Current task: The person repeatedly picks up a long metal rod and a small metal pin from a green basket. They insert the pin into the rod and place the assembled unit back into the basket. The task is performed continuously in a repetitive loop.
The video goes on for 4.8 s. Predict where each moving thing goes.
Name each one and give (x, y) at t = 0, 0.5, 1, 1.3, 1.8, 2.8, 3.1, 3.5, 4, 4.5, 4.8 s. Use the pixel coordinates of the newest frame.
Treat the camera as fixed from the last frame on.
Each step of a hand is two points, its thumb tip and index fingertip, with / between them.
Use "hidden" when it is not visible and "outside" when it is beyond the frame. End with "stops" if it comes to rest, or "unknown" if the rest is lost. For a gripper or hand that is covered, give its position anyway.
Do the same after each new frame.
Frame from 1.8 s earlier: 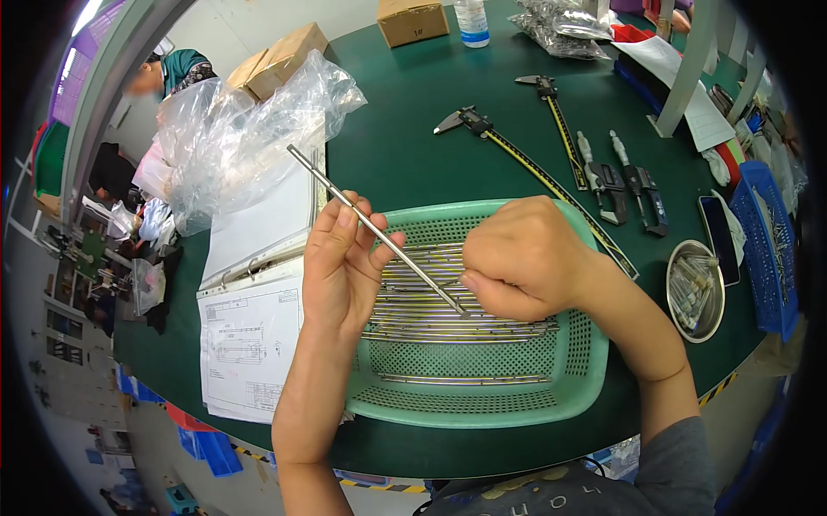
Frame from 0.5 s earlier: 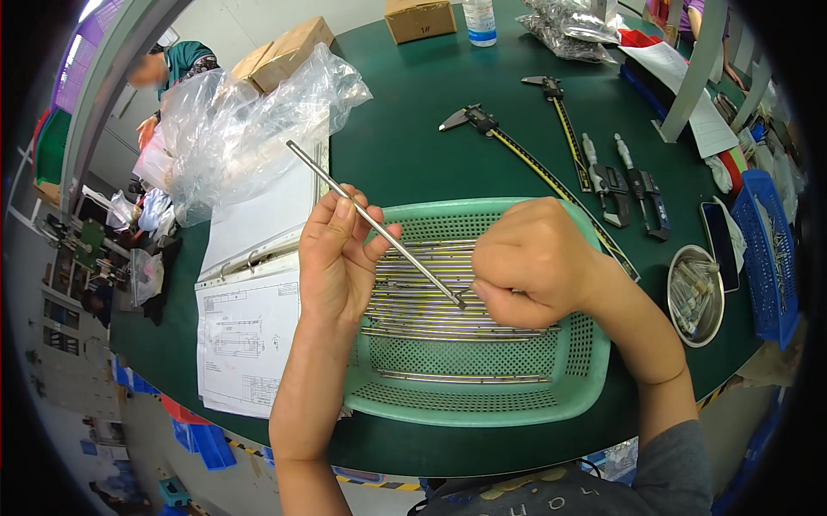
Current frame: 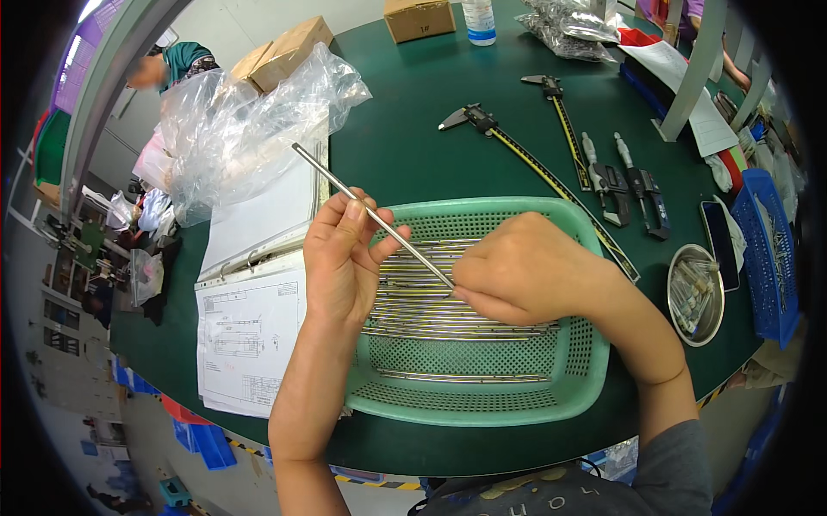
small metal pin: (495, 249) (524, 204) (507, 187) (515, 160) (508, 164) (490, 175) (488, 176) (499, 172) (483, 193) (476, 192) (473, 213)
long metal rod: (376, 218) (466, 244) hidden hidden hidden hidden hidden hidden hidden hidden hidden
long metal rod: (464, 375) (464, 375) (464, 375) (474, 346) (490, 288) (480, 252) (476, 250) (469, 245) (473, 247) (469, 240) (459, 236)
left hand: (353, 203)/(362, 193) (458, 251)/(463, 244) (476, 359)/(476, 347) (487, 343)/(486, 332) (521, 271)/(516, 256) (477, 261)/(476, 253) (474, 261)/(471, 254) (469, 254)/(466, 248) (472, 256)/(466, 250) (465, 251)/(462, 245) (458, 241)/(456, 236)
right hand: (472, 294)/(495, 285) (543, 208)/(556, 220) (539, 190)/(537, 194) (542, 155)/(552, 179) (595, 124)/(579, 107) (511, 178)/(523, 192) (505, 176)/(525, 200) (512, 175)/(535, 201) (500, 190)/(529, 215) (495, 200)/(510, 204) (492, 213)/(514, 222)

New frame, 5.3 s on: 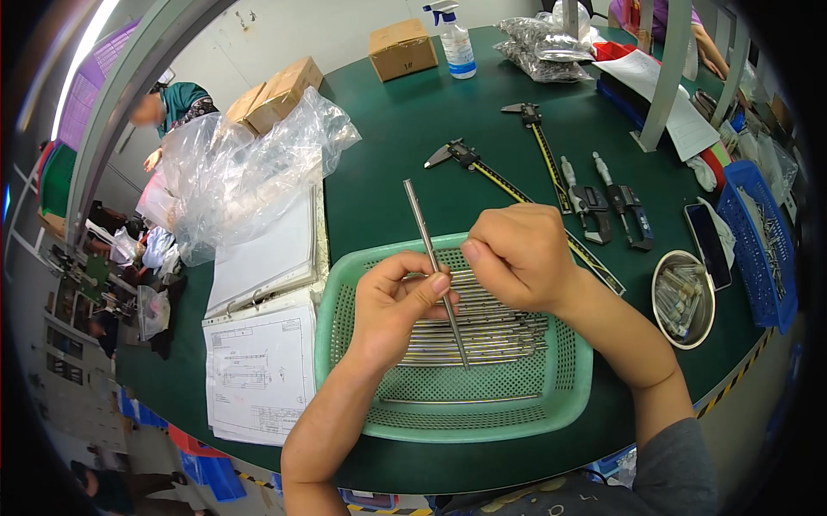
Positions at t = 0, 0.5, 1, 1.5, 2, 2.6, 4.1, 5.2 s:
small metal pin: (451, 250) (441, 257) (445, 265) (435, 267) (441, 310) (445, 308) hidden (483, 215)
long metal rod: (438, 273) (448, 277) (430, 266) (434, 269) (372, 257) (376, 256) (369, 245) (438, 274)
left hand: (443, 277)/(441, 272) (450, 282)/(451, 276) (421, 265)/(435, 260) (424, 267)/(436, 265) (339, 241)/(354, 230) (347, 242)/(359, 230) (351, 239)/(359, 231) (436, 277)/(443, 273)
right hand: (467, 245)/(491, 254) (450, 257)/(479, 264) (464, 255)/(489, 266) (453, 266)/(480, 271) (459, 300)/(496, 299) (457, 301)/(489, 299) (453, 316)/(476, 307) (506, 201)/(514, 217)

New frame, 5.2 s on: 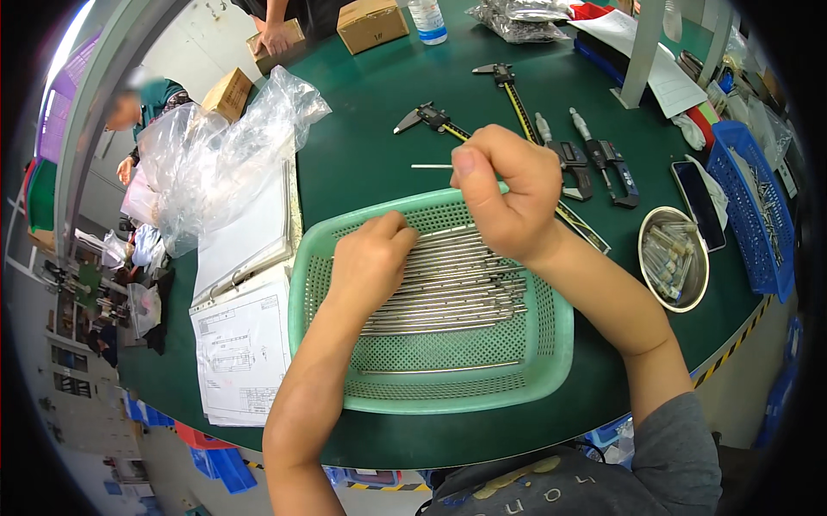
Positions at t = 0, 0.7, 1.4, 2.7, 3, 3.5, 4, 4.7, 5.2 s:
small metal pin: (434, 166) (418, 155) (434, 153) (439, 154) (417, 160) (427, 174) (431, 174) (426, 164) (408, 192)
long metal rod: (441, 369) (438, 369) (417, 226) (429, 234) (434, 237) (413, 226) (418, 228) (396, 217) (401, 221)
left hand: (405, 242)/(413, 237) (428, 371)/(429, 362) (418, 242)/(418, 235) (429, 256)/(427, 247) (435, 260)/(431, 251) (414, 248)/(414, 238) (419, 251)/(419, 242) (401, 236)/(400, 228) (406, 240)/(404, 232)
right hand: (457, 150)/(469, 167) (439, 141)/(451, 163) (451, 144)/(466, 164) (454, 144)/(468, 162) (436, 152)/(462, 177) (442, 158)/(471, 187) (443, 161)/(473, 188) (440, 161)/(464, 181) (422, 190)/(453, 202)

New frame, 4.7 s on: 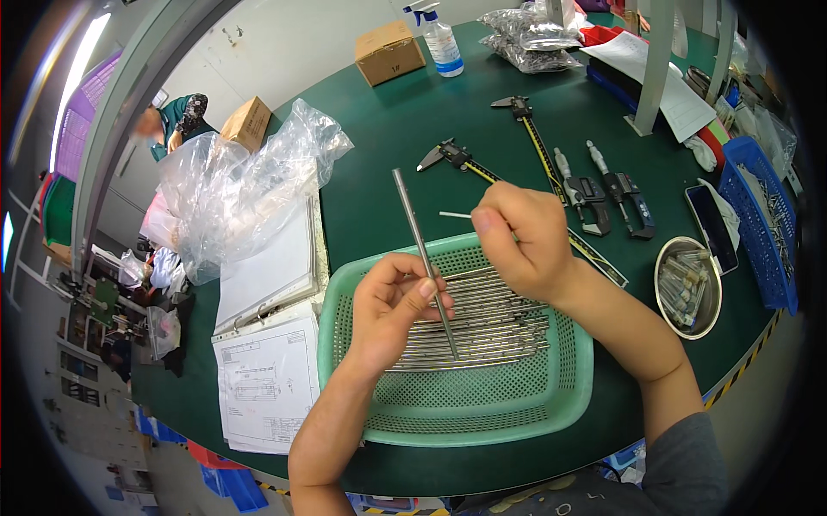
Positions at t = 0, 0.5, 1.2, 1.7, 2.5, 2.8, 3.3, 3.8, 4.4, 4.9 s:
small metal pin: (457, 215) (439, 242) (436, 256) (430, 266) (435, 317) (436, 316) (438, 316) (436, 323) (449, 277) (461, 228)
long metal rod: (426, 263) (432, 267) (418, 262) (428, 265) (365, 257) (366, 257) (362, 253) (367, 254) (371, 254) (441, 278)
left hand: (431, 281)/(430, 273) (437, 286)/(434, 277) (422, 278)/(423, 272) (426, 279)/(433, 274) (353, 257)/(361, 246) (352, 253)/(364, 247) (352, 251)/(360, 241) (357, 248)/(364, 241) (363, 250)/(369, 243) (440, 294)/(442, 288)
right hand: (471, 213)/(493, 231) (453, 240)/(482, 250) (451, 262)/(474, 265) (440, 269)/(467, 269) (446, 307)/(475, 302) (447, 309)/(473, 303) (454, 311)/(478, 306) (446, 321)/(469, 309) (440, 317)/(466, 306) (478, 218)/(497, 238)

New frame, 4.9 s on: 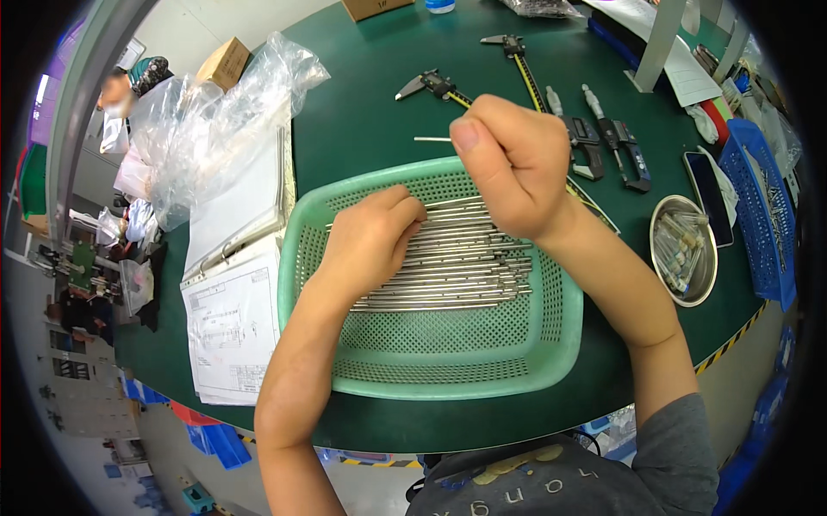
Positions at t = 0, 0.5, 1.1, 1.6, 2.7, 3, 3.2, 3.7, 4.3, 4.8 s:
small metal pin: (434, 139) (450, 114) (459, 93) hidden (430, 132) (424, 134) (419, 137) (418, 144) (424, 149) (410, 171)
long metal rod: hidden hidden hidden (423, 234) (448, 217) (441, 214) (437, 211) (431, 206) (422, 206) (423, 206)
left hand: (412, 227)/(415, 220) (445, 304)/(442, 295) (451, 293)/(450, 277) (441, 197)/(422, 193) (436, 193)/(443, 186) (431, 189)/(434, 181) (431, 193)/(434, 181) (418, 182)/(426, 173) (399, 175)/(410, 167) (397, 176)/(414, 165)
right hand: (455, 127)/(477, 155) (480, 107)/(479, 139) (481, 87)/(472, 102) (467, 83)/(450, 64) (458, 125)/(436, 119) (445, 130)/(426, 121) (439, 136)/(417, 122) (442, 144)/(425, 133) (441, 150)/(425, 144) (431, 165)/(417, 154)

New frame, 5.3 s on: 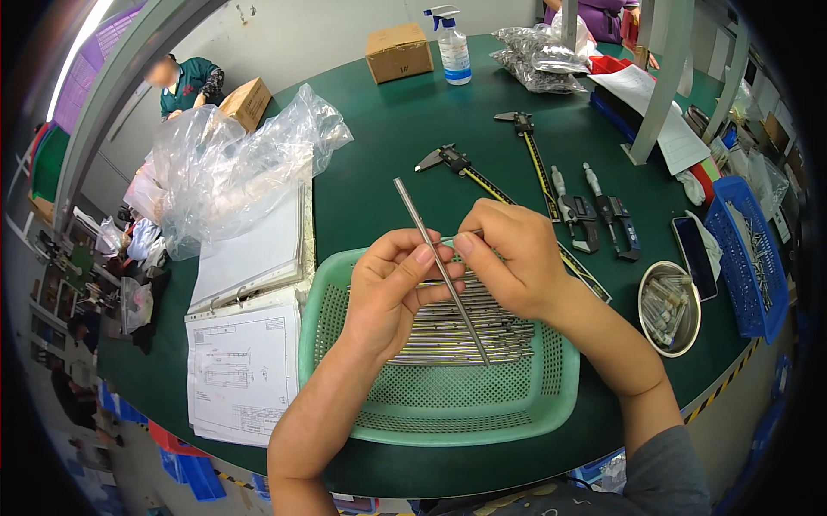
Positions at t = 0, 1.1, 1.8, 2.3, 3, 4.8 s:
small metal pin: (446, 241) (409, 280) (449, 292) (440, 294) hidden (451, 259)
long metal rod: (443, 271) (420, 270) (378, 249) (371, 233) (412, 182) (361, 196)
left hand: (421, 247)/(433, 238) (401, 246)/(405, 230) (340, 221)/(337, 199) (349, 220)/(348, 202) (442, 249)/(441, 226) (398, 238)/(396, 224)
right hand: (461, 243)/(469, 248) (443, 263)/(463, 269) (463, 286)/(498, 284) (451, 295)/(467, 293) (461, 260)/(462, 259) (466, 253)/(470, 251)

